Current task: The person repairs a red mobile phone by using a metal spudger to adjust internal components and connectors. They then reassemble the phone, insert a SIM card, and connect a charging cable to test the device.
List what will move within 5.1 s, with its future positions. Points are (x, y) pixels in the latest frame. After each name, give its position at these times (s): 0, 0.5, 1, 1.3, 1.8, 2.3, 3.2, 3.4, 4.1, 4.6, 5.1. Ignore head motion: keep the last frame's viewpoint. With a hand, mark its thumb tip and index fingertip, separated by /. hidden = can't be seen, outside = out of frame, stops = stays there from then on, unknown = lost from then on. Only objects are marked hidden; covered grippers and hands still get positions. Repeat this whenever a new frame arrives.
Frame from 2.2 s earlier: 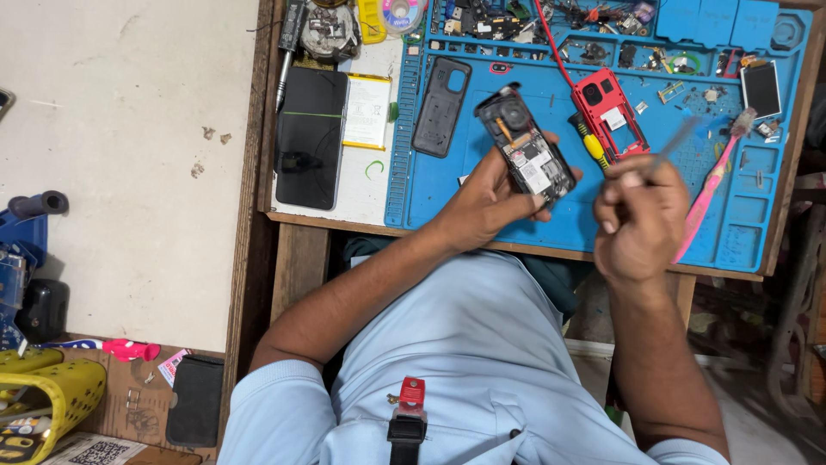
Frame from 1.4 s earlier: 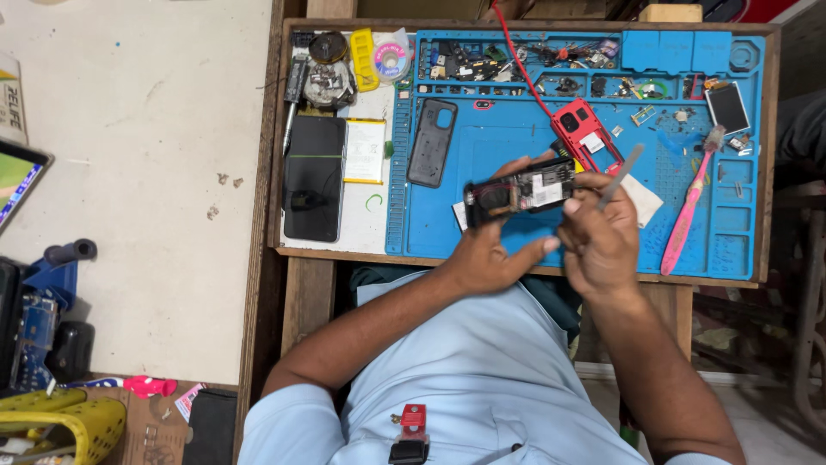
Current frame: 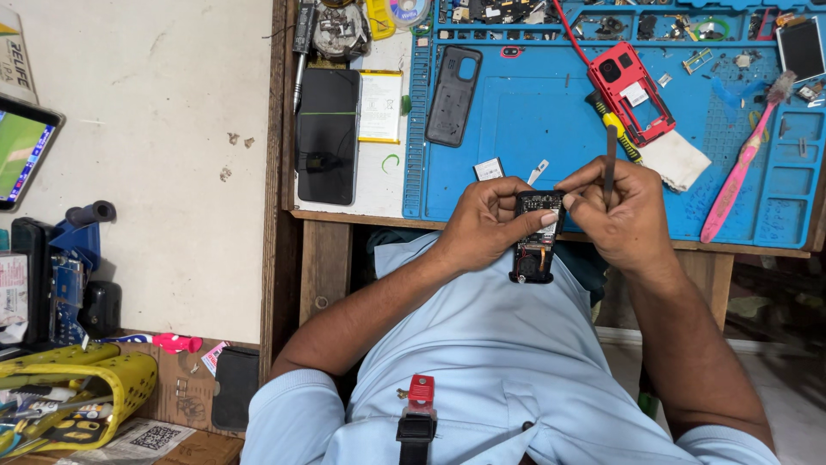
flat metal spudger tweezers: (609, 165) (607, 173) (610, 183) (567, 202) (560, 219) (572, 201) (593, 171) (589, 169) (585, 165) stops
right hand: (569, 198)/(564, 191) (569, 204)/(564, 193) (570, 213)/(565, 198) (562, 210)/(553, 188) (547, 200)/(554, 194) (556, 206)/(561, 193) (554, 206)/(554, 190) (557, 203)/(551, 189) stops

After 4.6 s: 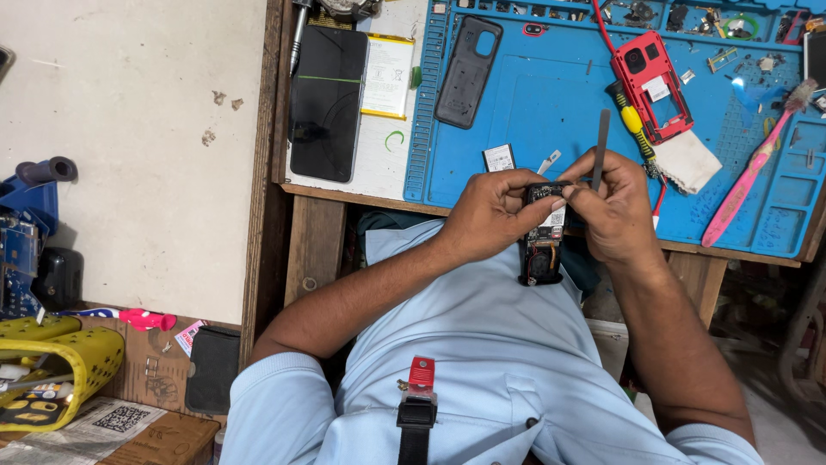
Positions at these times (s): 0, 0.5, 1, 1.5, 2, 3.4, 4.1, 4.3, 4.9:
black keypad phone body: (543, 234) (544, 233) (544, 231) (544, 232) (558, 223) (557, 196) (538, 183) (544, 198) (559, 168)
flat metal spudger tweezers: (600, 151) (602, 152) (599, 151) (609, 167) (646, 232) (591, 245) (601, 170) (602, 172) (582, 161)
left hand: (554, 205)/(556, 195) (556, 203)/(556, 195) (556, 203)/(559, 193) (557, 209)/(561, 191) (554, 235)/(562, 209) (542, 217)/(558, 192) (533, 164)/(534, 126) (540, 190)/(547, 172) (536, 161)/(541, 152)
right hand: (570, 187)/(568, 179) (569, 187)/(568, 180) (573, 193)/(569, 181) (567, 196)/(568, 185) (575, 232)/(590, 204) (572, 197)/(586, 182) (569, 177)/(562, 163) (569, 184)/(568, 174) (628, 136)/(622, 131)

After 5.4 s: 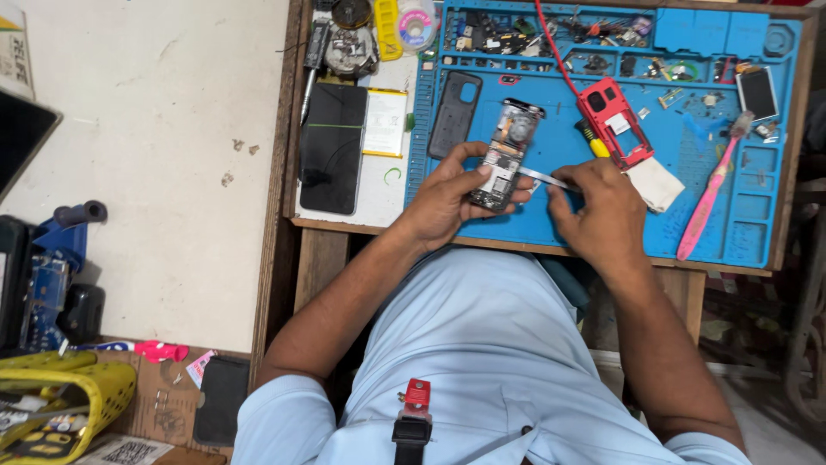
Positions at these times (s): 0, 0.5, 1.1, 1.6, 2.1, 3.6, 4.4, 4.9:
black keypad phone body: (505, 155) (486, 144) (490, 166) (508, 160) (516, 186) (517, 187) (549, 179) (548, 189)
red phone back housing: (614, 123) (603, 123) (609, 131) (572, 146) (501, 178) (512, 177) (536, 194) (534, 200)
left hand: (484, 165)/(494, 151) (485, 169)/(467, 106) (489, 176)/(478, 115) (524, 178)/(493, 104) (519, 179)/(493, 119) (519, 181)/(507, 118) (559, 218)/(551, 139) (541, 211)/(551, 167)
right hand: (552, 190)/(559, 175) (596, 172)/(629, 136) (600, 176)/(635, 137) (590, 174)/(593, 167) (518, 222)/(543, 169) (523, 197)/(556, 151) (508, 227)/(582, 147) (560, 206)/(576, 162)

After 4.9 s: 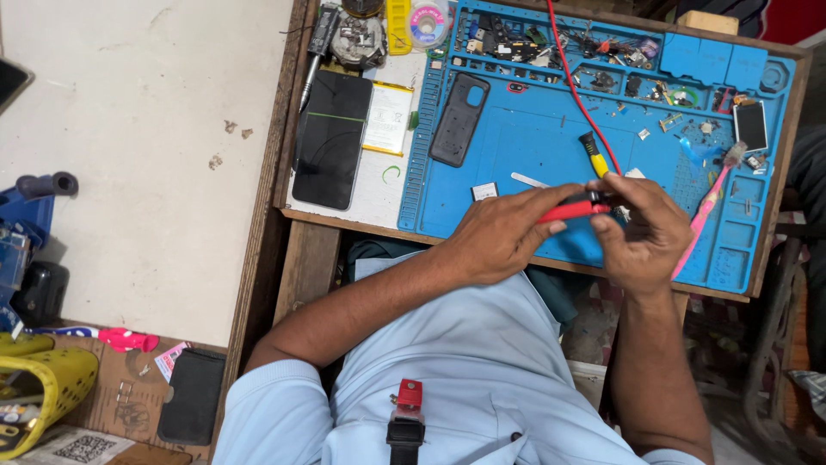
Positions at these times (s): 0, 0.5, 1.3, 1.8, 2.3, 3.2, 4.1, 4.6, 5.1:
black keypad phone body: (572, 203) (572, 215) (588, 208) (580, 207) (574, 211) (591, 184) (536, 155) (470, 110) (494, 131)
red phone back housing: (570, 212) (577, 207) (589, 224) (595, 189) (588, 207) (608, 163) (543, 141) (468, 97) (495, 118)
small phone battery: (484, 192) (484, 192) (484, 192) (484, 192) (484, 192) (484, 192) (484, 192) (484, 192) (501, 214)
white cleaning cloth: (635, 177) (635, 177) (635, 177) (635, 177) (635, 177) hidden (667, 217) (670, 204) (692, 209)
left hand: (563, 224)/(576, 181) (566, 231)/(574, 197) (559, 234)/(571, 202) (541, 200)/(553, 164) (548, 220)/(559, 199) (538, 210)/(554, 164) (534, 187)/(535, 149) (491, 143)/(470, 98) (505, 173)/(492, 93)
right hand: (583, 221)/(601, 179) (614, 207)/(624, 190) (596, 232)/(614, 212) (592, 239)/(618, 219) (608, 224)/(618, 209) (632, 209)/(649, 175) (653, 221)/(677, 194) (662, 200)/(694, 176) (502, 237)/(511, 189)

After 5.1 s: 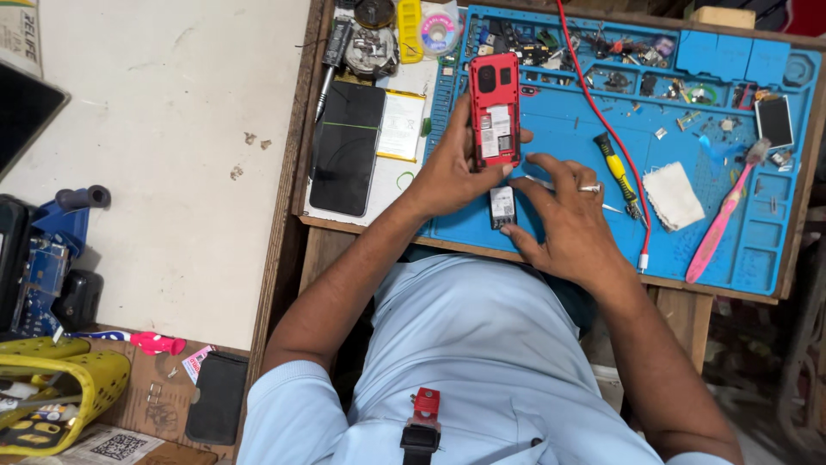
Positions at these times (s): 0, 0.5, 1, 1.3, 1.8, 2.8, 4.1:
black keypad phone body: (496, 124) (507, 130) (534, 165) (545, 176) (544, 175) (522, 180) (524, 218)
red phone back housing: (496, 111) (505, 119) (536, 153) (549, 164) (547, 163) (524, 167) (536, 202)
small phone battery: (502, 207) (595, 188) (622, 176) (617, 183) (560, 186) (525, 191) hidden
red charging cable: (596, 110) (596, 110) (596, 110) (596, 110) (596, 110) (596, 110) (582, 99)
left hand: (508, 166)/(492, 86) (503, 181)/(501, 91) (522, 212)/(533, 121) (523, 226)/(544, 133) (533, 223)/(544, 136) (525, 160)/(527, 132) (534, 188)/(575, 212)
right hand: (508, 230)/(514, 182) (606, 192)/(625, 152) (636, 180)/(656, 155) (631, 184)/(638, 169) (567, 191)/(566, 169) (558, 222)/(547, 211) (569, 195)/(568, 164)

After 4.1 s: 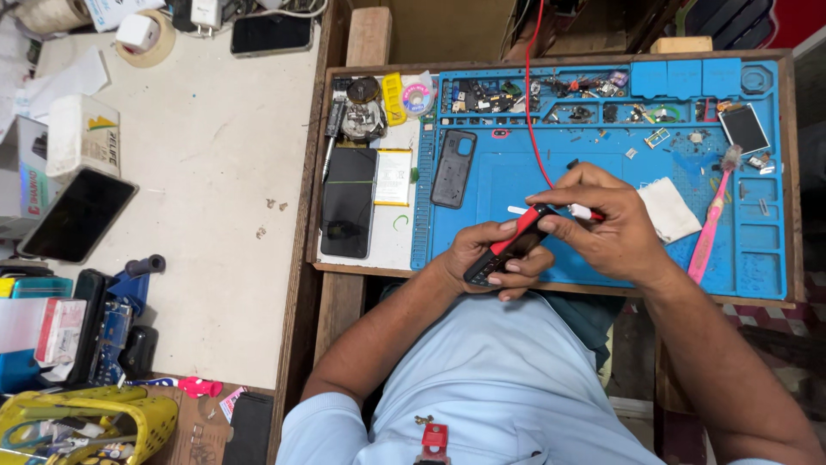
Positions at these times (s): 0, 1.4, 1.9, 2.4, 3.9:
black keypad phone body: (508, 245) (542, 224) (524, 207) (507, 178) (517, 180)
red phone back housing: (516, 230) (567, 217) (530, 184) (503, 149) (520, 156)
red charging cable: (532, 139) (531, 141) (535, 131) (541, 122) (536, 106)
left hand: (512, 218)/(553, 235) (529, 211)/(533, 193) (497, 191)/(503, 158) (481, 173)/(493, 149) (507, 187)/(487, 135)
right hand: (543, 221)/(537, 194) (575, 183)/(568, 182) (586, 191)/(581, 178) (552, 212)/(564, 199) (518, 222)/(542, 164)

